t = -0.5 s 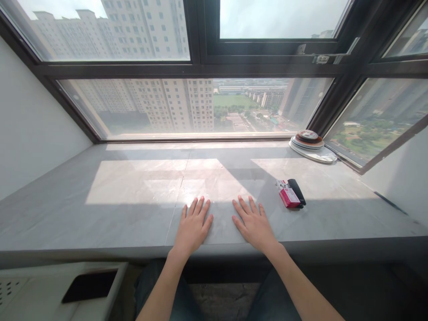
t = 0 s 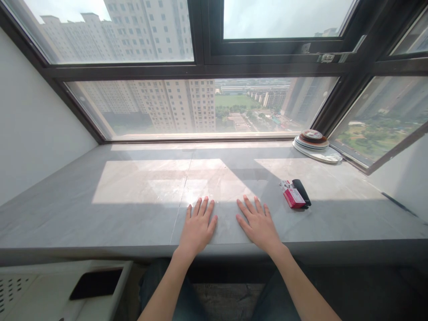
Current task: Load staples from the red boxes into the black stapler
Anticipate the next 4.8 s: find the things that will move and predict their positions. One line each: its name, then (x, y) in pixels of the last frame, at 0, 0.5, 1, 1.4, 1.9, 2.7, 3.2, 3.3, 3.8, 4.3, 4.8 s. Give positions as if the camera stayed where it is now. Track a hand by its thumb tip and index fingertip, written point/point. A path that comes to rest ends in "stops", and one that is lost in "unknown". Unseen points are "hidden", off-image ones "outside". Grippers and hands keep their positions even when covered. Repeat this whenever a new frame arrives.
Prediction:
black stapler: (302, 193) (302, 193) (302, 193) (302, 193) (302, 193) (276, 195) (229, 200) (237, 202) (247, 211) (245, 211) (249, 210)
red staple box: (294, 197) (294, 197) (294, 197) (294, 197) (294, 197) (269, 201) (216, 203) (216, 202) (186, 193) (182, 212) (179, 215)
small white patterned box: (286, 185) (286, 185) (286, 185) (286, 185) (286, 185) (263, 188) (214, 191) stops

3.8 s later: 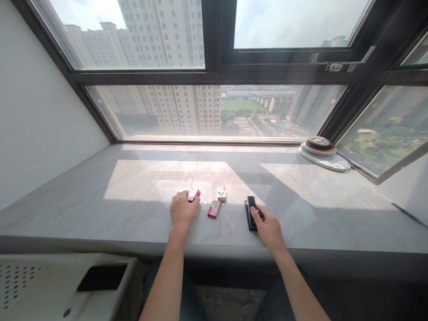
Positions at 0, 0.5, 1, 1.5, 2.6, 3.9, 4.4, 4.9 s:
black stapler: (252, 213) (250, 213) (254, 213) (228, 210) (244, 210) (244, 210) (246, 210) (235, 206)
red staple box: (214, 209) (214, 209) (221, 208) (227, 228) (239, 224) stops
red staple box: (193, 193) (189, 211) (186, 214) stops
left hand: (196, 197)/(191, 193) (198, 213)/(193, 208) (221, 215)/(219, 206) (232, 235)/(231, 216) (226, 232)/(226, 224) (222, 227)/(222, 222) (231, 222)/(230, 219) (232, 220)/(230, 218)
right hand: (253, 208)/(252, 208) (252, 209)/(251, 209) (254, 212)/(255, 205) (226, 210)/(223, 203) (247, 219)/(250, 226) (248, 220)/(249, 224) (261, 218)/(264, 217) (235, 206)/(238, 202)

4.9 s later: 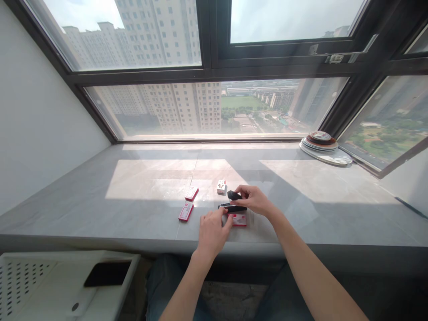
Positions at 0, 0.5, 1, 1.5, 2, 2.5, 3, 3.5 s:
black stapler: (233, 203) (236, 202) (245, 202) (246, 200) (197, 205) (178, 200) stops
red staple box: (239, 219) (228, 219) (194, 208) hidden hidden hidden (169, 208) (169, 208)
small white patterned box: (221, 186) (221, 186) (221, 186) (226, 186) (189, 195) (182, 194) (173, 193) (173, 193)
left hand: (231, 216)/(229, 214) (230, 221)/(226, 220) (198, 207)/(194, 194) (229, 197)/(229, 185) (190, 207)/(193, 196) (172, 201)/(175, 193) (215, 209)/(218, 200) (225, 212)/(226, 199)
right hand: (233, 202)/(237, 199) (237, 203)/(238, 200) (245, 202)/(246, 199) (247, 195)/(244, 200) (197, 203)/(194, 201) (177, 201)/(177, 200) (245, 206)/(244, 194) (242, 212)/(243, 197)

